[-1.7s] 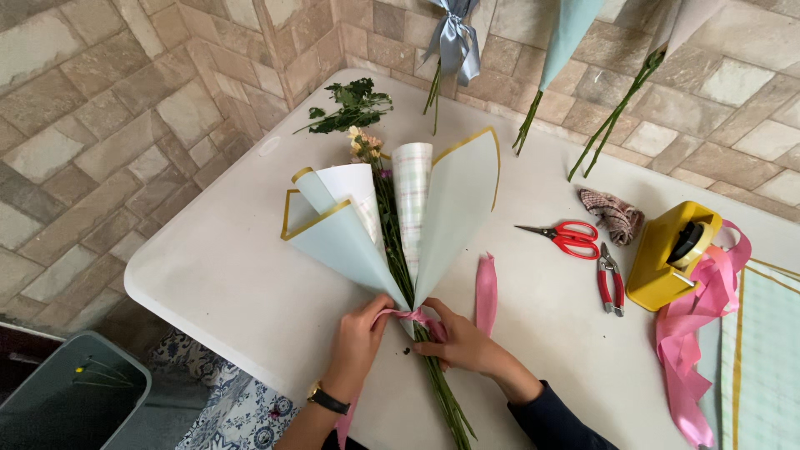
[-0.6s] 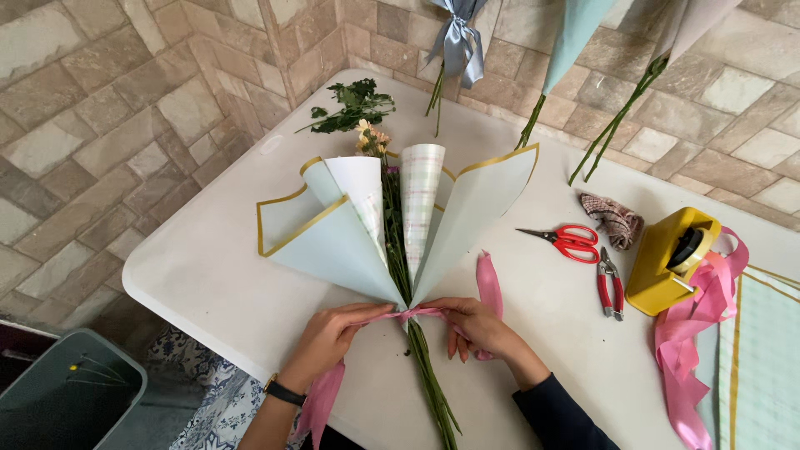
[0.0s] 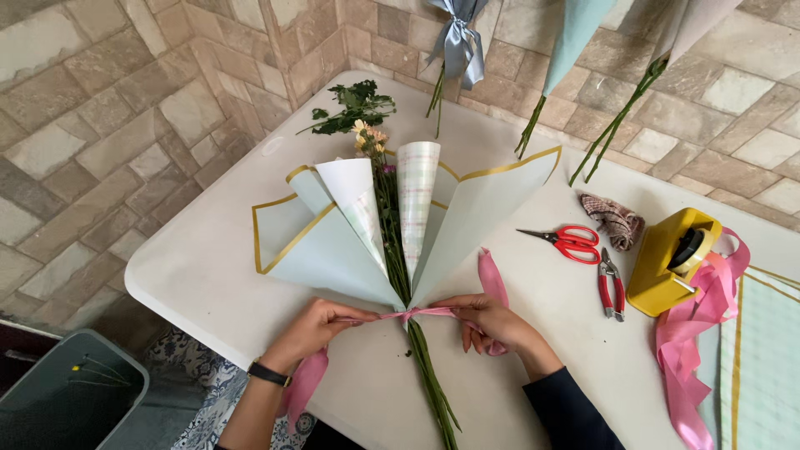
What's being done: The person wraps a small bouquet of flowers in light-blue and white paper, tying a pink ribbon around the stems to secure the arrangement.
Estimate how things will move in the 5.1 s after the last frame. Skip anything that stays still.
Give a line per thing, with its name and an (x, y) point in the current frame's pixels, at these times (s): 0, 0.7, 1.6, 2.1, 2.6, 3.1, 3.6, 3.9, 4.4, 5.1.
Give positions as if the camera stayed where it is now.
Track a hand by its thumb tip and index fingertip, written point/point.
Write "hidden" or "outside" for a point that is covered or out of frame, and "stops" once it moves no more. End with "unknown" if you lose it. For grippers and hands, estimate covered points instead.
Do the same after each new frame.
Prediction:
cut length of pink satin ribbon: (408, 315) (409, 311) (408, 310) (409, 310) (406, 312) (406, 310) (400, 309) (395, 313) (381, 321) (404, 296)
left hand: (360, 322)/(376, 319) (353, 319)/(376, 319) (370, 335)/(381, 295) (374, 328)/(374, 330) (382, 335)/(373, 316) (376, 326)/(373, 324) (353, 342)/(348, 347) (330, 361)/(328, 365) (366, 405)/(359, 399) (391, 286)/(387, 269)
right hand: (453, 308)/(434, 309) (462, 310)/(445, 302) (462, 318)/(449, 311) (497, 339)/(503, 349) (457, 329)/(473, 328) (442, 329)/(449, 332) (471, 323)/(447, 320) (486, 326)/(470, 328) (339, 232)/(327, 214) (420, 301)/(416, 298)

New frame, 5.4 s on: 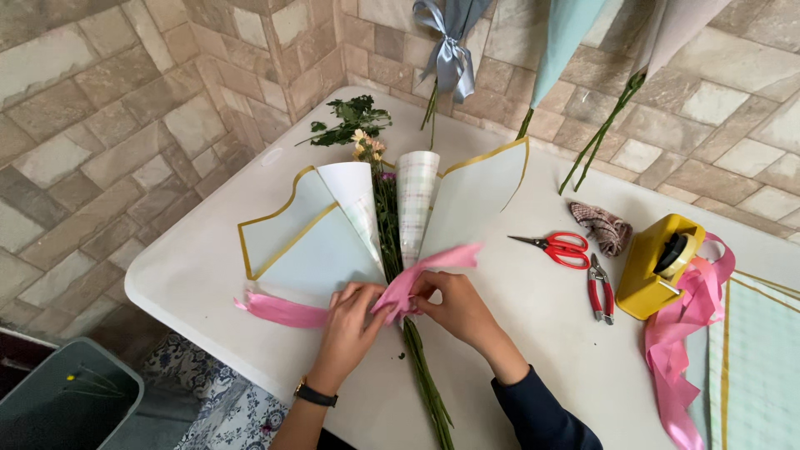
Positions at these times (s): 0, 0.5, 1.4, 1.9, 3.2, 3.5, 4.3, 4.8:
left hand: (393, 306)/(387, 301) (383, 282)/(377, 279) (387, 295)/(373, 274) (390, 303)/(385, 281) (341, 302)/(343, 300) (342, 303)/(345, 302) (390, 329)/(390, 328) (395, 345)/(393, 351)
right hand: (413, 300)/(412, 305) (414, 310)/(404, 312) (407, 306)/(401, 303) (411, 297)/(412, 298) (437, 338)/(439, 343) (435, 337)/(436, 339) (402, 325)/(410, 319) (405, 325)/(410, 322)

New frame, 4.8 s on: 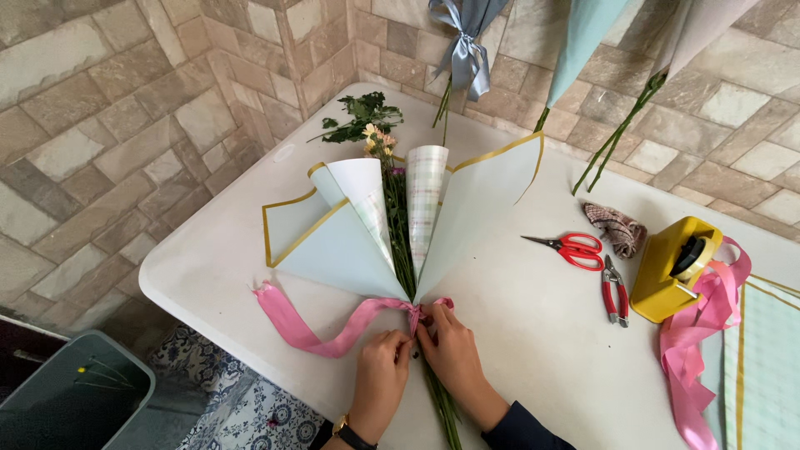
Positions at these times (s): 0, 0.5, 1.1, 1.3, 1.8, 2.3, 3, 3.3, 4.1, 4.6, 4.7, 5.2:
cut length of pink satin ribbon: (411, 310) (412, 309) (400, 305) (391, 302) (428, 277) (427, 290) (408, 299) stops
left hand: (409, 344)/(408, 350) (417, 348)/(411, 349) (371, 317)/(365, 299) (389, 303)/(386, 285) (471, 317)/(441, 311) (420, 286)/(421, 291) (388, 298)/(376, 284) (391, 308)/(395, 302) (392, 314)/(403, 313) (389, 310)/(399, 315) (394, 312)/(402, 315) (390, 305)/(392, 301)
right hand: (419, 325)/(425, 322) (420, 327)/(423, 313) (423, 326)/(409, 315) (418, 316)/(407, 315) (425, 302)/(425, 293) (413, 303)/(413, 304) (409, 323)/(429, 327) (415, 326)/(399, 313) (424, 328)/(411, 317) (403, 322)/(400, 308) (401, 321)/(401, 310) (408, 320)/(414, 326)

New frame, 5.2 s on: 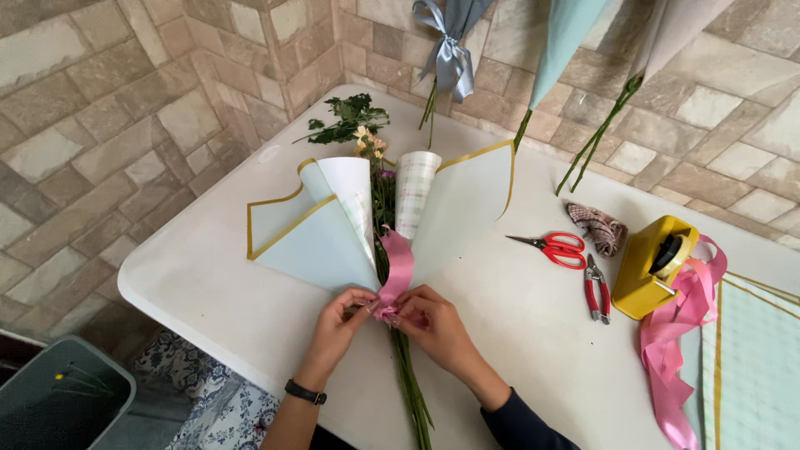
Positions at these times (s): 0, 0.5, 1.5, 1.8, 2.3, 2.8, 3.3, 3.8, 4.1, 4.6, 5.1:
cut length of pink satin ribbon: (389, 302) (387, 314) (389, 320) (388, 321) (396, 320) (388, 324) (390, 325) (387, 322) (389, 323) (384, 326) (386, 333)
left hand: (375, 305)/(378, 300) (369, 304)/(370, 303) (354, 306)/(356, 299) (354, 305)/(358, 301) (376, 316)/(402, 293) (381, 349)/(381, 319) (385, 335)/(380, 321) (377, 333)/(381, 318) (370, 326)/(376, 327) (378, 328)/(376, 317) (380, 336)/(371, 329)
right hand: (392, 319)/(398, 325) (405, 341)/(419, 347) (419, 361)/(423, 355) (420, 361)/(423, 356) (419, 342)/(413, 323) (400, 335)/(407, 303) (395, 317)/(400, 313) (404, 316)/(398, 302) (401, 368)/(408, 335) (369, 296)/(359, 277) (346, 289)/(338, 286)

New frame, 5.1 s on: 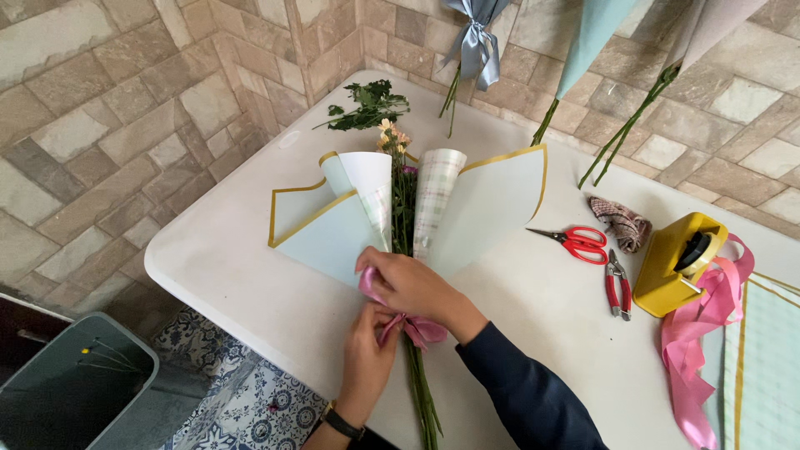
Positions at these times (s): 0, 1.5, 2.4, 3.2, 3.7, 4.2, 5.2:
left hand: (399, 324)/(391, 316) (392, 315)/(410, 311) (405, 313)/(410, 310) (410, 305)/(405, 315) (402, 306)/(406, 309) (402, 306)/(408, 302) (404, 301)/(406, 301)
right hand: (369, 276)/(361, 273) (446, 299)/(448, 299) (426, 336)/(429, 342) (423, 351)/(426, 355) (423, 347)/(435, 344) (416, 318)/(429, 302) (435, 304)/(432, 306)

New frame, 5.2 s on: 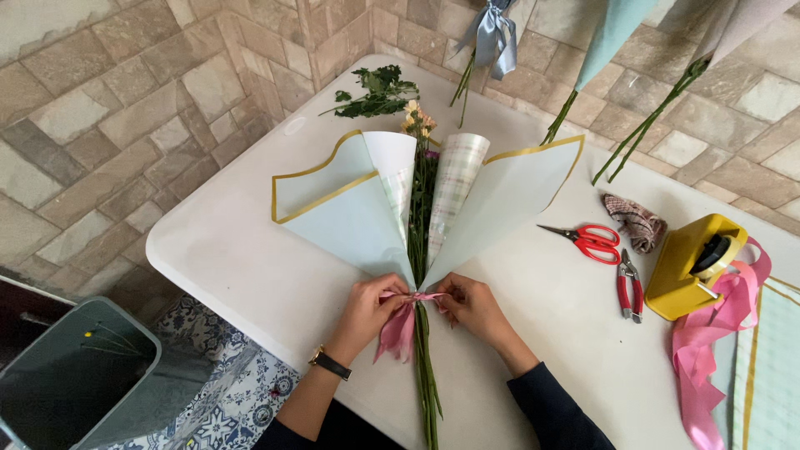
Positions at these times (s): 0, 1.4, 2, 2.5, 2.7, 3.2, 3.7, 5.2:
cut length of pink satin ribbon: (410, 301) (420, 291) (413, 281) stops
left hand: (409, 296)/(411, 296) (454, 333)/(466, 305) (396, 166)/(389, 132) (365, 149)/(364, 127) (359, 150)/(360, 130) (339, 169)/(331, 152) (366, 198)/(390, 198) (399, 233)/(383, 183)
right hand: (440, 300)/(438, 301) (501, 268)/(505, 263) (429, 182)/(433, 163) (374, 213)/(379, 175) (381, 223)/(375, 186) (373, 234)/(376, 203) (443, 209)/(442, 177) (470, 199)/(478, 167)

